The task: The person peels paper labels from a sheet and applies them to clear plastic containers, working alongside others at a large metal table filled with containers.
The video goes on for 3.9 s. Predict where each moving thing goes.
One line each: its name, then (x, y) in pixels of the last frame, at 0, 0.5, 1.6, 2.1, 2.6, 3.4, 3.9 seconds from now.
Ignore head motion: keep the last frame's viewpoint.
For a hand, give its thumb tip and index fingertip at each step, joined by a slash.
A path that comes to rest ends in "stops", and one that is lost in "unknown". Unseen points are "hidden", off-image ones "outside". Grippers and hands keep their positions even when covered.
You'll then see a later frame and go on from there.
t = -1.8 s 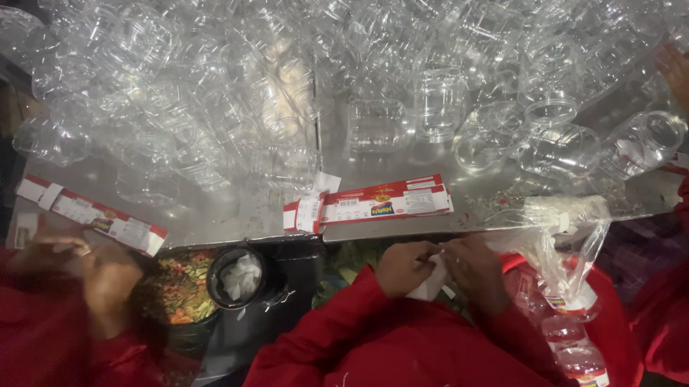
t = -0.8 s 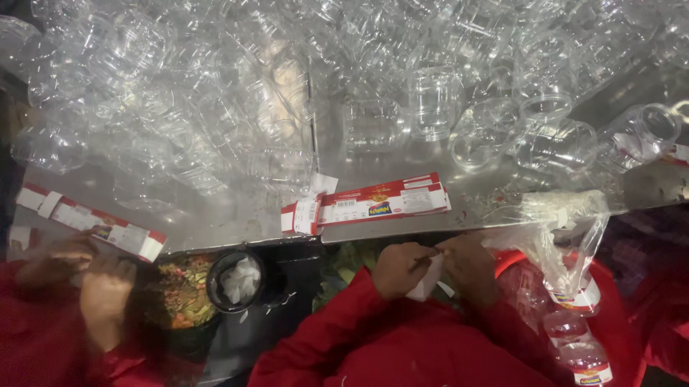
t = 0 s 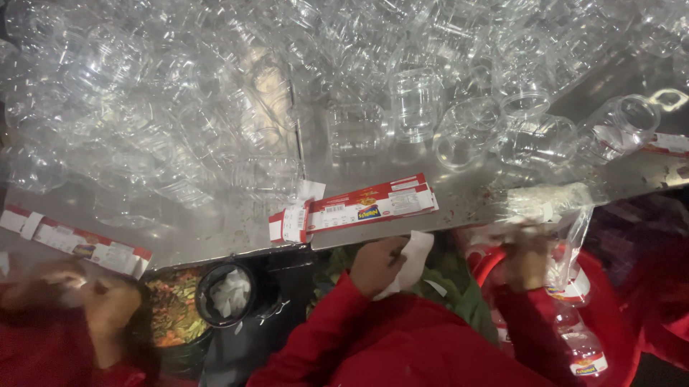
red and white paper label: (409, 263) (443, 260) (526, 216) (470, 272) (501, 252) (491, 254) (489, 254)
clear plastic jar: (264, 175) (264, 175) (333, 187) (407, 251) (434, 258) (387, 265) (396, 258)
left hand: (404, 258)/(407, 240) (423, 263)/(434, 247) (315, 198)/(297, 171) (393, 253)/(389, 232) (426, 275)/(425, 229) (381, 241)/(394, 215) (380, 240)/(390, 218)
right hand: (505, 238)/(507, 234) (535, 229)/(533, 224) (524, 229)/(525, 234) (482, 266)/(477, 268) (517, 247)/(511, 244) (505, 248)/(498, 248) (504, 248)/(496, 247)

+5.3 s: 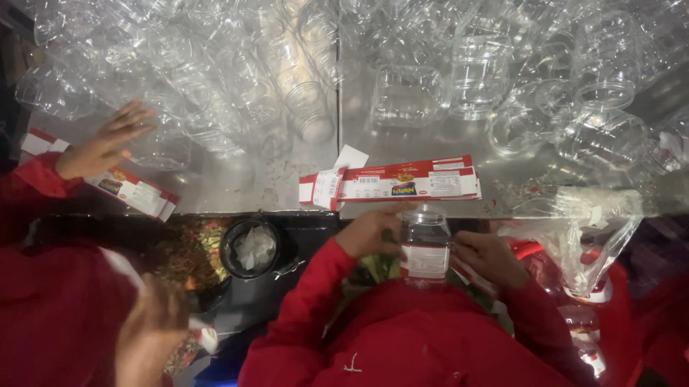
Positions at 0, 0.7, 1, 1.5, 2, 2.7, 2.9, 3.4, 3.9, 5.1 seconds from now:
red and white paper label: (447, 266) (463, 213) (442, 208) (447, 248) (458, 274) hidden hidden hidden hidden hidden
clear plastic jar: (425, 247) (443, 204) (437, 191) (448, 242) (459, 252) (532, 293) hidden hidden hidden hidden
red and white paper label: hidden hidden hidden hidden hidden hidden (421, 183) (427, 175) (410, 173) (391, 243)
left hand: (404, 258)/(395, 240) (395, 200)/(397, 189) (414, 221)/(403, 210) (430, 241)/(422, 226) (449, 261)/(452, 236) (423, 197)/(424, 178) (421, 195)/(424, 180) (412, 184)/(408, 185) (393, 175)/(394, 177) (441, 258)/(438, 251)
right hand: (454, 248)/(458, 248) (462, 243)/(461, 222) (471, 258)/(465, 237) (468, 240)/(477, 233) (470, 260)/(471, 212) (527, 265)/(532, 254) (510, 263)/(517, 242) (487, 265)/(489, 244) (442, 243)/(455, 203) (464, 236)/(459, 221)

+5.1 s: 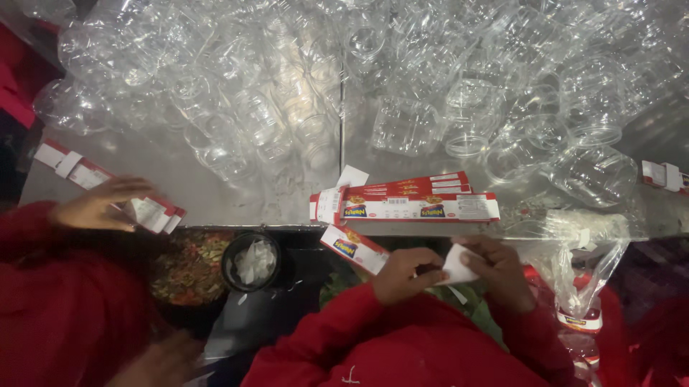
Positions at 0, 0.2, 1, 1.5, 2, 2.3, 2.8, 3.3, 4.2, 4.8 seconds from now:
red and white paper label: (393, 261) (401, 263) (397, 267) (405, 239) (407, 274) (436, 275) (438, 271) (424, 260) (558, 258) (603, 254)
clear plastic jar: (406, 127) (406, 127) (406, 127) (406, 127) (406, 127) (406, 127) (406, 127) (406, 127) (406, 127) (404, 107)
left hand: (443, 276)/(439, 269) (441, 266)/(440, 254) (434, 261)/(444, 248) (398, 215)/(391, 227) (369, 234)/(381, 232) (443, 276)/(439, 266) (428, 267)/(443, 254) (412, 257)/(420, 240) (456, 193)/(470, 184) (405, 160)/(417, 140)
right hand: (465, 256)/(459, 241) (462, 251)/(464, 239) (460, 255)/(454, 250) (427, 300)/(420, 286) (475, 255)/(467, 256) (464, 252)/(467, 244) (463, 258)/(460, 257) (613, 260)/(608, 256) (551, 261)/(543, 263) (592, 265)/(587, 270)

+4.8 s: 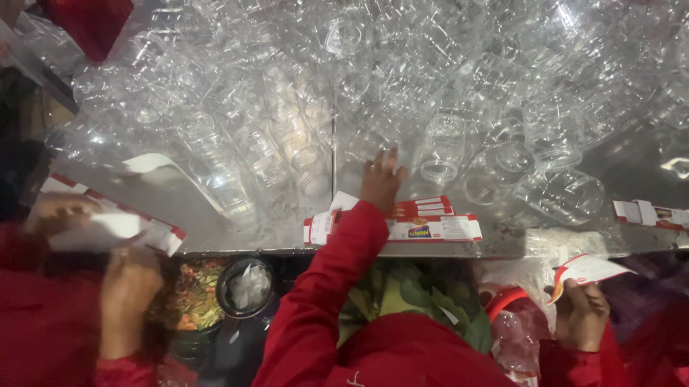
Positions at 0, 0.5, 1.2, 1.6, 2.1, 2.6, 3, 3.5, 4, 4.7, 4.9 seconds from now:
red and white paper label: (581, 271) (529, 275) (447, 312) (437, 302) (433, 302) (428, 276) (436, 257) (433, 258) (438, 293) (528, 349) hidden
clear plastic jar: (385, 140) (410, 219) (425, 279) (424, 283) (425, 283) (420, 280) (422, 230) (427, 251) (434, 281) (522, 334) hidden
left hand: (391, 187)/(400, 169) (391, 205)/(389, 199) (412, 300)/(411, 292) (411, 298)/(403, 290) (407, 296)/(403, 269) (399, 263)/(397, 256) (385, 244)/(381, 235) (406, 268)/(392, 263) (418, 285)/(412, 275) (421, 252)/(419, 234) (422, 249)/(425, 228)
right hand: (573, 282)/(568, 287) (534, 282)/(532, 283) (465, 309)/(470, 308) (459, 288)/(462, 286) (447, 282)/(448, 275) (443, 310)/(440, 258) (453, 295)/(444, 286) (456, 293)/(453, 275) (461, 274)/(470, 270) (509, 320)/(515, 293) (502, 313)/(503, 294)

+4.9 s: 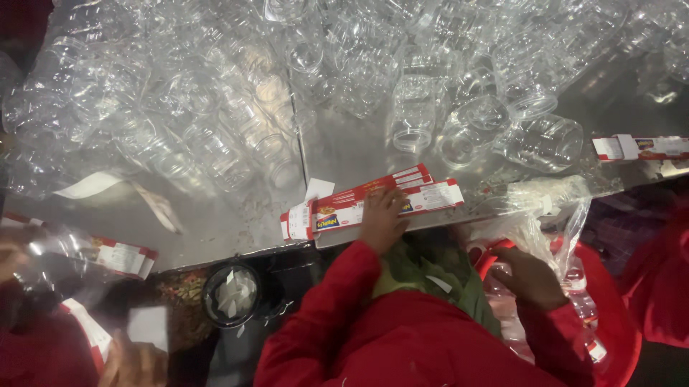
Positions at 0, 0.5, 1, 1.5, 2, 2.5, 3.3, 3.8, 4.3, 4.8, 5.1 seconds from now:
red and white paper label: (404, 204) (392, 192) (388, 186) (385, 189) (420, 220) (408, 255) (395, 251) (395, 248) (397, 250) (415, 237) (369, 231)
left hand: (406, 222)/(405, 200) (379, 203)/(381, 199) (373, 205)/(371, 202) (369, 205)/(366, 204) (403, 232)/(404, 230) (424, 256)/(421, 245) (419, 255)/(426, 245) (415, 251)/(425, 241) (418, 253)/(427, 241) (404, 234)/(402, 231) (317, 207)/(316, 200)
right hand: (492, 272)/(491, 253) (465, 279)/(464, 253) (445, 287)/(440, 266) (442, 290)/(436, 268) (447, 261)/(446, 245) (440, 243)/(443, 228) (437, 245)/(437, 239) (431, 245)/(429, 236) (434, 247)/(433, 236) (453, 234)/(445, 228) (432, 272)/(429, 268)

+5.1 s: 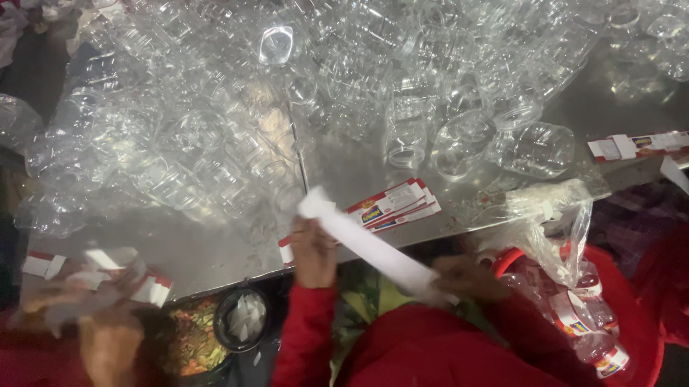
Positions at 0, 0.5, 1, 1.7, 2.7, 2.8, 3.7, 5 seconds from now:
red and white paper label: (371, 247) (425, 283) (424, 278) (417, 277) (500, 276) (489, 285) (514, 233) (431, 288)
clear plastic jar: (407, 131) (407, 131) (407, 131) (407, 131) (407, 131) (407, 131) (401, 246) (410, 272)
left hand: (318, 227)/(317, 220) (427, 280)/(427, 271) (420, 269)/(423, 254) (410, 264)/(415, 249) (478, 281)/(478, 269) (467, 266)/(485, 246) (388, 211)/(388, 196) (398, 292)/(386, 277)
right hand: (437, 284)/(435, 280) (440, 258)/(438, 256) (439, 259)/(435, 248) (459, 249)/(456, 248) (473, 258)/(463, 255) (485, 253)/(473, 250) (530, 232)/(529, 238) (442, 273)/(443, 269)

